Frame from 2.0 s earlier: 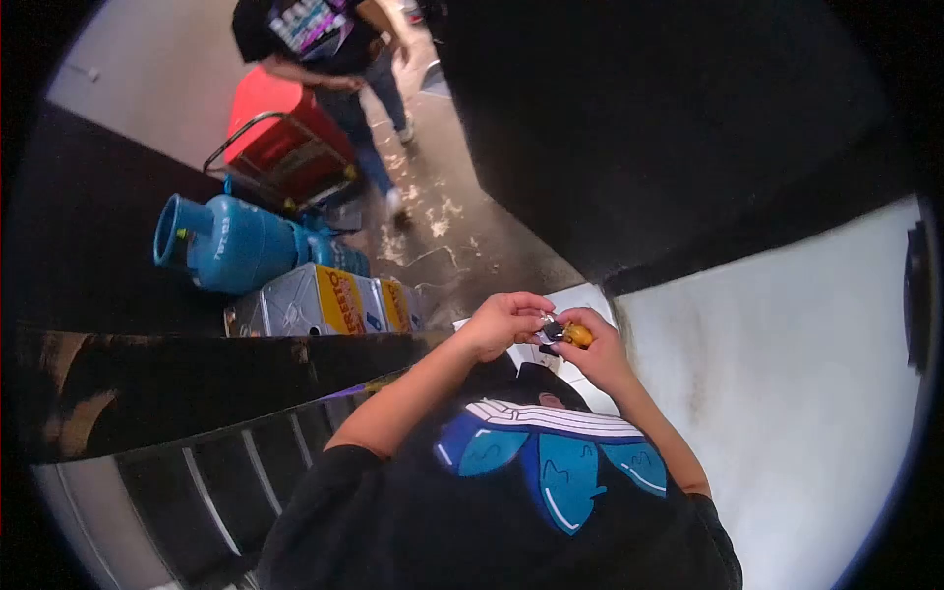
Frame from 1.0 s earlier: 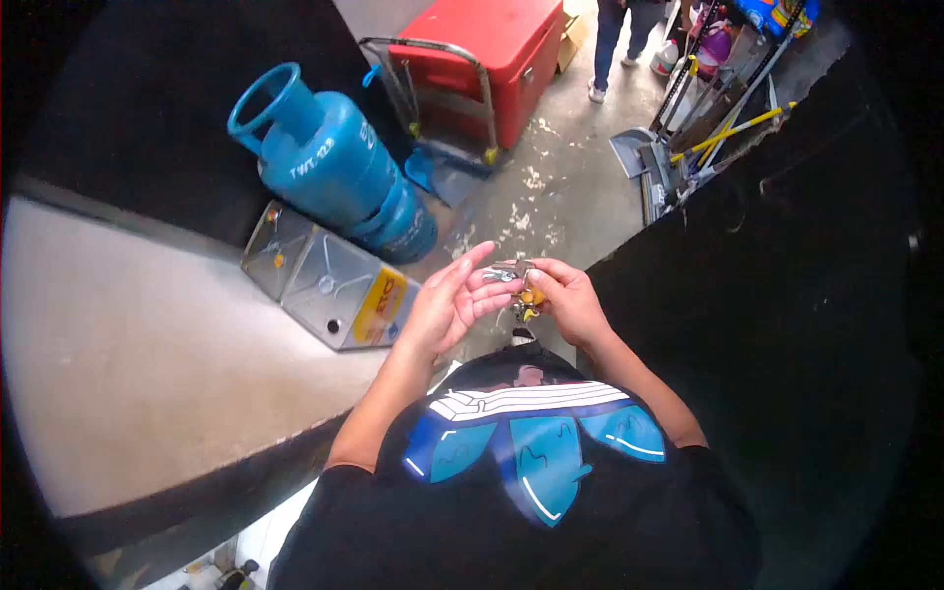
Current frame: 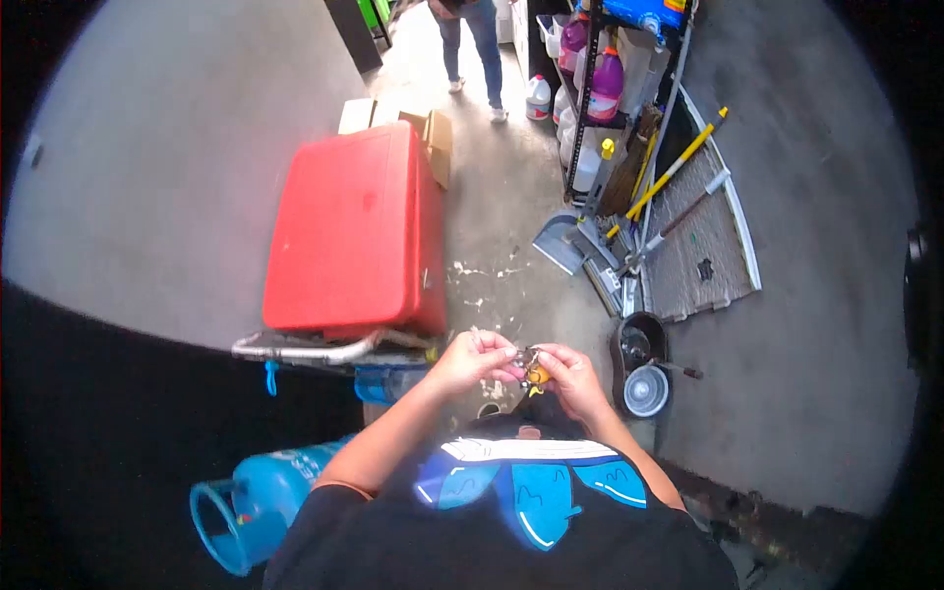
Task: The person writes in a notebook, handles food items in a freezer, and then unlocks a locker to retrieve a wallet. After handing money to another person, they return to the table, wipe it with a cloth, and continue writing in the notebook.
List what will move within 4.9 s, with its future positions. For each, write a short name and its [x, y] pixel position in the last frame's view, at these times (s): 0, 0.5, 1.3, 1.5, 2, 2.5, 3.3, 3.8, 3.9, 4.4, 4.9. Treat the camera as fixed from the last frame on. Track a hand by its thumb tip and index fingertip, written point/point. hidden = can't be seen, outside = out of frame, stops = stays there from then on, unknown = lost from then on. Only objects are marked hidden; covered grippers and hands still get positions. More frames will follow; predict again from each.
keys with yellow keychain: [533, 372] [518, 136] [461, 2] outside outside outside outside outside outside outside [495, 14]
left hand: [512, 349]/[516, 354] [498, 118]/[495, 119] [455, 5]/[454, 7] outside outside outside outside outside outside outside [492, 9]/[494, 11]
right hand: [541, 355]/[530, 351] [515, 137]/[507, 135] [460, 4]/[461, 2] outside outside outside outside outside outside outside [494, 13]/[495, 14]

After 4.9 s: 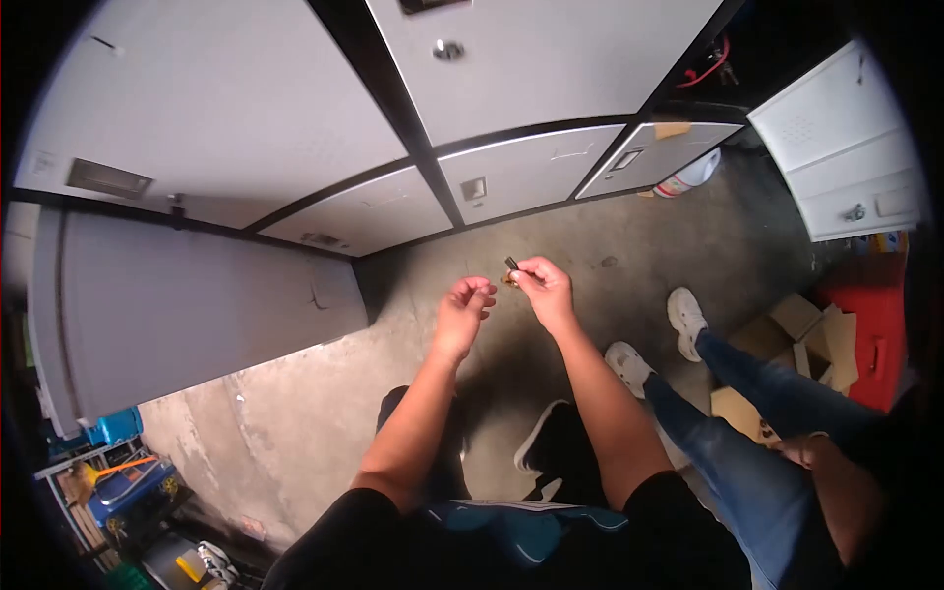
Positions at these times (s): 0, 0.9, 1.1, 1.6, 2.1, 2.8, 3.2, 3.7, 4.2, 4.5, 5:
keys with yellow keychain: [512, 273] [484, 236] [485, 237] [481, 232] [481, 239] [476, 237] [471, 231] [476, 240] [477, 239] [506, 270] hidden
white locker door: [525, 173] [525, 173] [525, 173] [525, 173] [525, 173] [525, 173] [525, 173] [525, 173] [522, 176] [544, 197] [595, 224]
left hand: [486, 286]/[487, 282] [478, 270]/[475, 263] [470, 272]/[467, 261] [469, 269]/[465, 259] [468, 269]/[465, 258] [458, 270]/[458, 260] [453, 270]/[451, 261] [462, 269]/[460, 259] [466, 267]/[463, 259] [466, 266]/[462, 257] [457, 263]/[454, 252]
right hand: [514, 274]/[517, 269] [487, 227]/[491, 223] [486, 227]/[490, 224] [486, 226]/[490, 222] [487, 225]/[489, 225] [484, 222]/[477, 221] [485, 217]/[479, 212] [484, 213]/[481, 212] [485, 213]/[479, 219] [517, 252]/[512, 254] [639, 262]/[629, 246]

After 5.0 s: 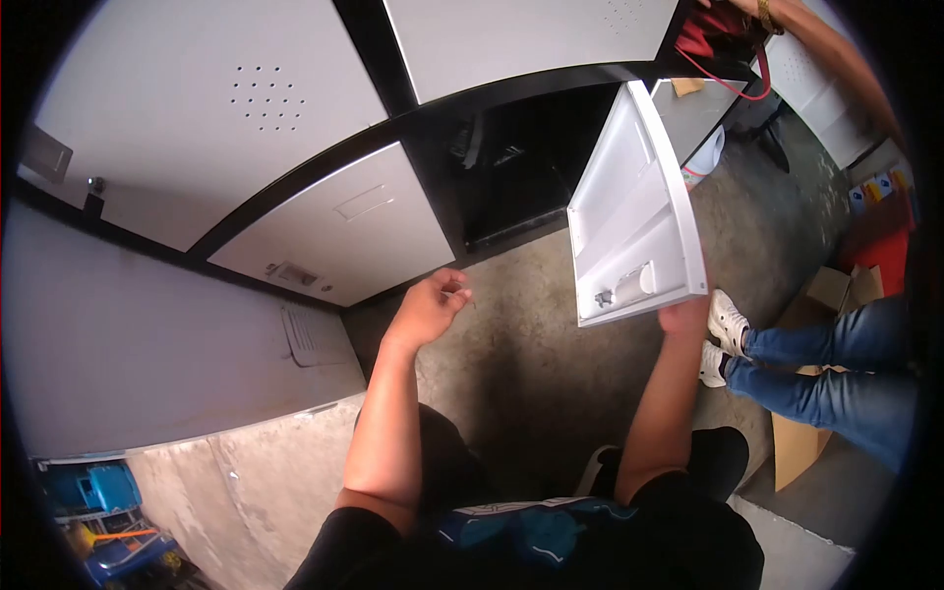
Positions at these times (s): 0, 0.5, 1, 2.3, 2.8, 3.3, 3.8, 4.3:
white locker door: [631, 214] [683, 183] stops
black fabric bag: [494, 159] [494, 159] [511, 174] [589, 180] [550, 175] [524, 186] [515, 186] [528, 206]
left hand: [465, 293]/[460, 279] [408, 257]/[391, 236] [415, 259]/[392, 235] [533, 179]/[554, 139] [489, 201]/[474, 141] [476, 221]/[466, 159] [488, 215]/[465, 157] [511, 223]/[480, 182]
right hand: [695, 247]/[677, 232] [490, 132]/[486, 122] [465, 159]/[475, 152] [697, 283]/[680, 252] [651, 232]/[635, 197] [556, 170]/[547, 175] [518, 204]/[525, 180] [548, 180]/[552, 170]

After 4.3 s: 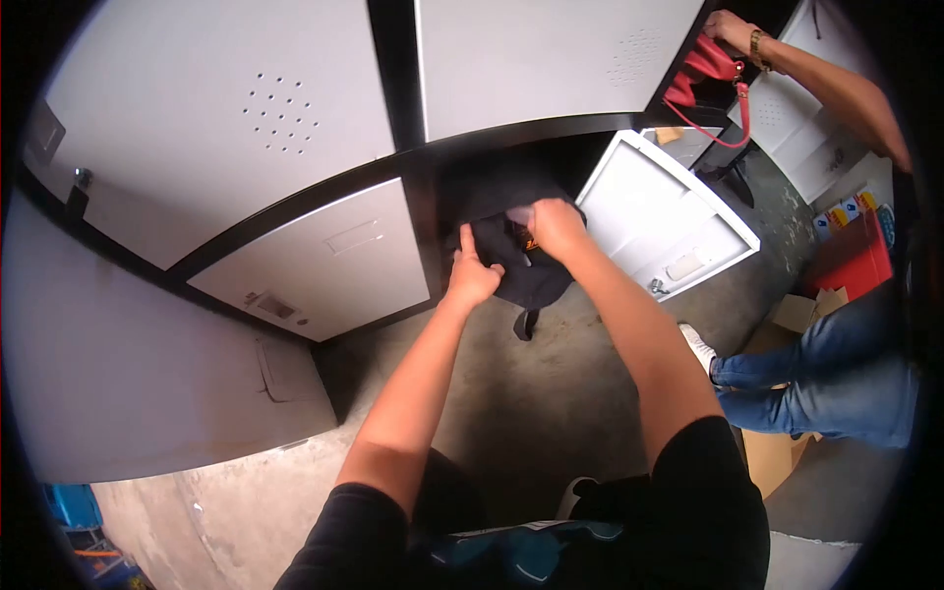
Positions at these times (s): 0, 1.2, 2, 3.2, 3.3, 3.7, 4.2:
black fabric bag: [513, 248] [537, 252] stops
pink wallet with gold clasp: [522, 220] [591, 340] [580, 340] [589, 361] [590, 364] [569, 336] [571, 357]
left hand: [494, 264]/[464, 222] [588, 331]/[561, 294] [585, 349]/[548, 286] [582, 344]/[563, 306] [581, 344]/[565, 308] [530, 305]/[559, 302] [568, 328]/[559, 310]
right hand: [532, 222]/[536, 212] [607, 361]/[626, 352] [615, 347]/[629, 353] [614, 365]/[619, 351] [613, 368]/[617, 356] [595, 367]/[604, 322] [591, 404]/[596, 390]

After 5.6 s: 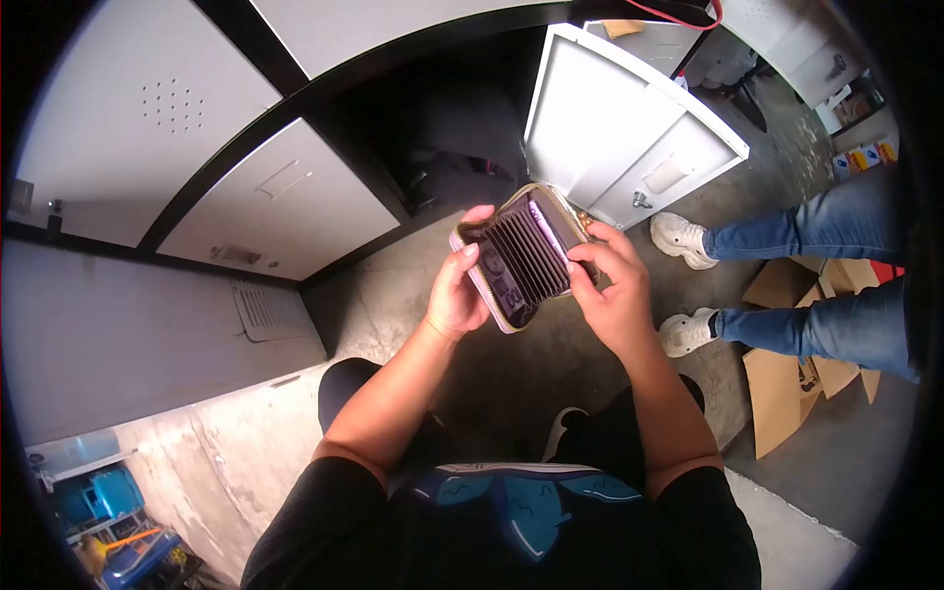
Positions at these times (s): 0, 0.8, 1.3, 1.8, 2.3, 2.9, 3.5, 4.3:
pink wallet with gold clasp: [522, 257] [515, 258] [509, 251] [508, 250] [512, 246] [516, 343] [497, 351] [492, 304]
folded purple banknote: [546, 230] [535, 236] [589, 236] [600, 317] [557, 330] [591, 337] [583, 339] [601, 303]
left hand: [474, 247]/[491, 209] [475, 252]/[488, 211] [466, 245]/[481, 205] [454, 231]/[479, 201] [457, 233]/[489, 218] [526, 333]/[543, 309] [529, 324]/[523, 260] [501, 253]/[510, 268]
right hand: [579, 267]/[579, 253] [558, 268]/[574, 264] [623, 241]/[637, 216] [584, 271]/[582, 254] [532, 287]/[550, 267] [561, 330]/[524, 290] [555, 319]/[525, 292] [580, 263]/[587, 257]

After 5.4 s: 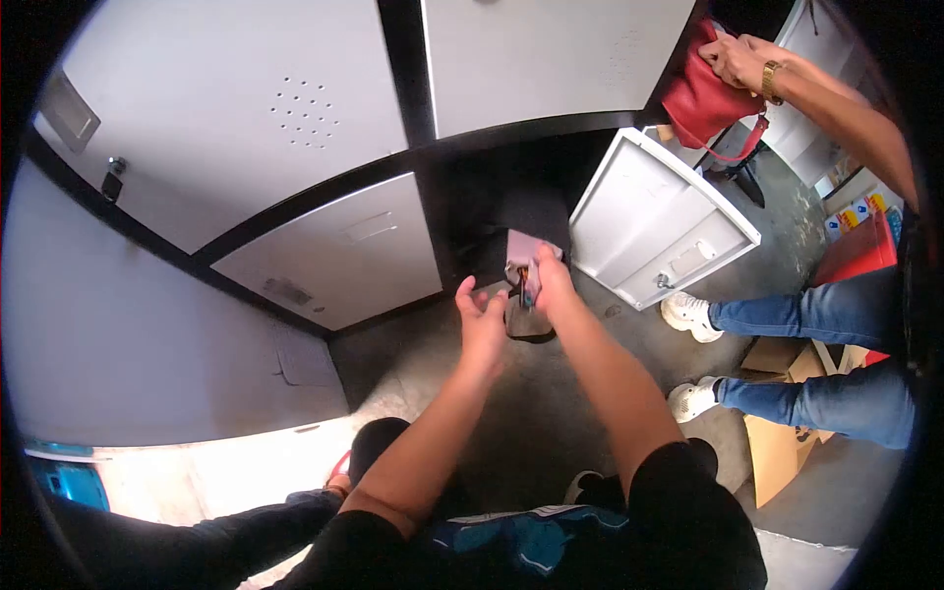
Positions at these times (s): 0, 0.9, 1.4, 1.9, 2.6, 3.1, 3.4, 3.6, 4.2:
black fabric bag: [519, 229] [527, 246] [535, 232] [552, 219] [502, 188] [498, 193] [496, 195] [499, 193] [513, 200]
pink wallet with gold clasp: [529, 258] [514, 248] [517, 241] hidden hidden hidden hidden hidden hidden
folded purple banknote: [527, 288] [523, 262] [534, 238] hidden hidden hidden [869, 370] [870, 368] [891, 341]
left hand: [501, 293]/[474, 281] [499, 270]/[484, 267] [491, 231]/[481, 247] [512, 201]/[509, 211] [484, 200]/[479, 196] [512, 225]/[482, 195] [506, 153]/[490, 137] [512, 134]/[499, 113] [523, 156]/[523, 116]
right hand: [533, 244]/[522, 252] [537, 233]/[538, 242] [546, 210]/[557, 217] [533, 199]/[548, 193] [480, 196]/[481, 189] [609, 250]/[610, 221] unknown

